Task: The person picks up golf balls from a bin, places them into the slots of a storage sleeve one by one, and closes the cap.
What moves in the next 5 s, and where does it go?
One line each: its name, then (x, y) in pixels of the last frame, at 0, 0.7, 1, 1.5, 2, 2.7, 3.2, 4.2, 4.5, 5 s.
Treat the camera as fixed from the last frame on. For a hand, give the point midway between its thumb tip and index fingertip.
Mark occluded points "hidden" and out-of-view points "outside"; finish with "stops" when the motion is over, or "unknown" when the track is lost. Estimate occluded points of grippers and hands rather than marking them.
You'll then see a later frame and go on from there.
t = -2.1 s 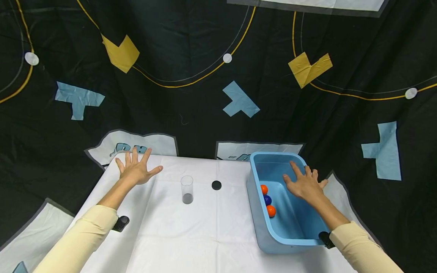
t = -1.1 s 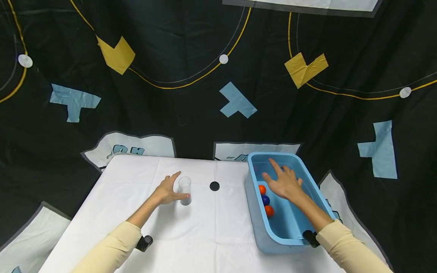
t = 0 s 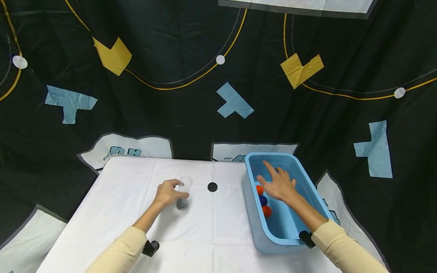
clear plastic tube sleeve: (184, 192) (188, 186) (189, 187) (189, 187) (189, 187) (189, 187) (192, 187) (197, 187) (199, 187) (201, 187)
orange golf ball: (266, 212) (266, 212) (266, 212) (266, 212) (266, 212) (270, 206) (272, 186) (238, 171) (222, 172) (216, 175)
left hand: (186, 191) (192, 185) (193, 186) (193, 186) (193, 187) (193, 187) (197, 187) (202, 186) (206, 187) (208, 186)
right hand: (264, 169) (270, 175) (270, 183) (271, 198) (266, 207) (268, 202) (270, 183) (235, 168) (220, 169) (213, 171)

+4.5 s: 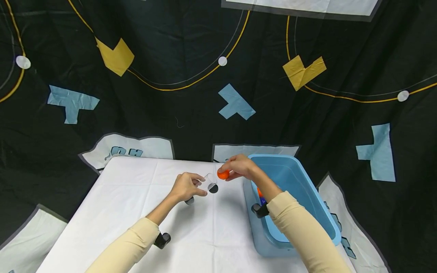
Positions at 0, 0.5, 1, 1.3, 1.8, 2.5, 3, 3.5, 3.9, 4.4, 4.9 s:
orange golf ball: (223, 174) (217, 177) (215, 179) (215, 179) (193, 198) (188, 197) (186, 197) stops
dark blue golf ball: (263, 202) (263, 202) (263, 202) (263, 202) (263, 202) (263, 202) (263, 202) (263, 202) (264, 203) (264, 203) (269, 195)
left hand: (207, 188) (208, 187) (209, 187) (209, 187) (207, 187) (202, 187) (200, 186) stops
right hand: (221, 171) (215, 173) (213, 175) (214, 175) (221, 173) (256, 166) (269, 182) (269, 192) (265, 199) (265, 200) (268, 192)

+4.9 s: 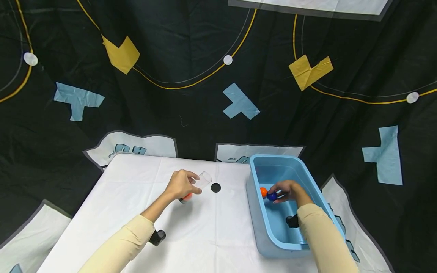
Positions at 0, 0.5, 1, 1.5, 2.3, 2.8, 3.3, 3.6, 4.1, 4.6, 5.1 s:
clear plastic tube sleeve: (195, 187) (198, 187) (198, 187) (202, 188) (204, 188) (204, 188) (201, 188) (199, 188) (198, 189) stops
dark blue golf ball: (272, 196) (270, 178) (255, 168) (234, 171) (220, 176) (218, 177) (201, 185) (199, 185) (198, 186) stops
left hand: (201, 186) (204, 186) (204, 187) (208, 186) (211, 187) (211, 186) (207, 186) (205, 186) (204, 188) stops
right hand: (271, 192) (269, 174) (254, 165) (232, 168) (217, 174) (216, 175) (225, 170) (247, 162) (269, 175) (266, 186) (266, 191)

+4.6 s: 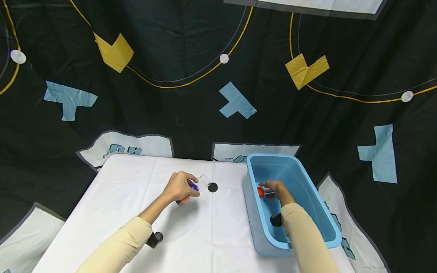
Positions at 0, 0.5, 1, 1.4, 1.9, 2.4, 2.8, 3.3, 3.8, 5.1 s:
clear plastic tube sleeve: (193, 190) (191, 190) (191, 189) (191, 189) (192, 189) (195, 188) (198, 187) (200, 187) (201, 187) (183, 189)
orange golf ball: (184, 199) (183, 199) (182, 199) (182, 199) (183, 198) (186, 197) (189, 197) (191, 197) (192, 197) (174, 200)
dark blue golf ball: (194, 187) (192, 187) (191, 188) (191, 187) (193, 187) (195, 186) (198, 185) (200, 185) (202, 185) (183, 187)
orange golf ball: (261, 192) (260, 192) (261, 192) (261, 192) (264, 177) (259, 159) (238, 163) (221, 172) (217, 178) (191, 183)
left hand: (199, 188) (197, 188) (197, 188) (197, 188) (198, 188) (201, 187) (204, 186) (207, 186) (209, 186) (189, 187)
right hand: (263, 186) (263, 190) (261, 190) (263, 188) (267, 173) (258, 155) (237, 160) (218, 171) (214, 175) (214, 174)

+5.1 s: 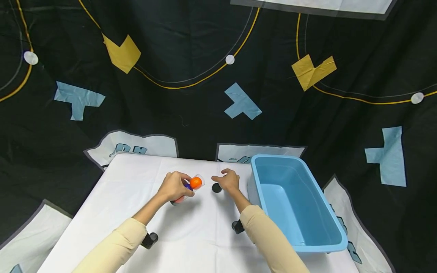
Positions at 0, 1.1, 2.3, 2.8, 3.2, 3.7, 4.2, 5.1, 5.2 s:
clear plastic tube sleeve: (188, 189) (188, 189) (191, 189) (194, 190) (197, 189) (198, 190) (202, 191) (207, 197) (207, 197)
round black cap: (216, 188) (217, 188) (217, 179) (217, 182) (217, 179) (216, 180) (216, 182) (219, 189) (218, 188)
orange golf ball: (179, 199) (179, 199) (182, 199) (185, 199) (188, 199) (190, 200) hidden hidden hidden
dark blue golf ball: (188, 187) (188, 186) (191, 186) (194, 187) (198, 186) (199, 188) (203, 188) (207, 195) (207, 195)
orange golf ball: (196, 183) (195, 182) (199, 183) (202, 183) (205, 184) (207, 185) (210, 185) (213, 194) (213, 193)
left hand: (194, 187) (194, 188) (197, 188) (200, 189) (204, 189) (207, 190) (209, 191) (214, 199) (214, 199)
right hand: (218, 175) (217, 189) (217, 181) (217, 183) (215, 179) (213, 179) (216, 179) (219, 189) (218, 189)

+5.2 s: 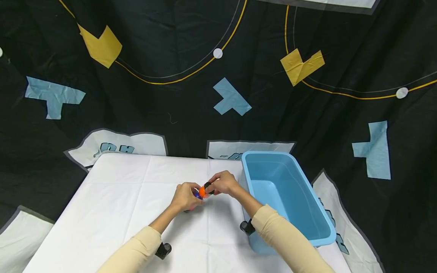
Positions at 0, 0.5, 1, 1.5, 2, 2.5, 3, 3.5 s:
clear plastic tube sleeve: (197, 196) (196, 197) (196, 197) (196, 198) (195, 197) (195, 197) (198, 188) (199, 187)
round black cap: (208, 187) (209, 188) (207, 188) (207, 189) (206, 189) (207, 189) (200, 177) (200, 177)
orange golf ball: hidden (191, 207) (191, 207) (191, 209) (191, 208) (190, 207) (196, 197) (199, 195)
orange golf ball: (203, 192) (202, 192) (201, 192) (201, 194) (200, 193) (201, 193) (198, 184) (199, 184)
left hand: (204, 198) (203, 197) (202, 197) (203, 198) (202, 198) (202, 197) (200, 186) (201, 184)
right hand: (208, 187) (208, 187) (206, 187) (207, 189) (205, 190) (206, 189) (215, 180) (220, 180)

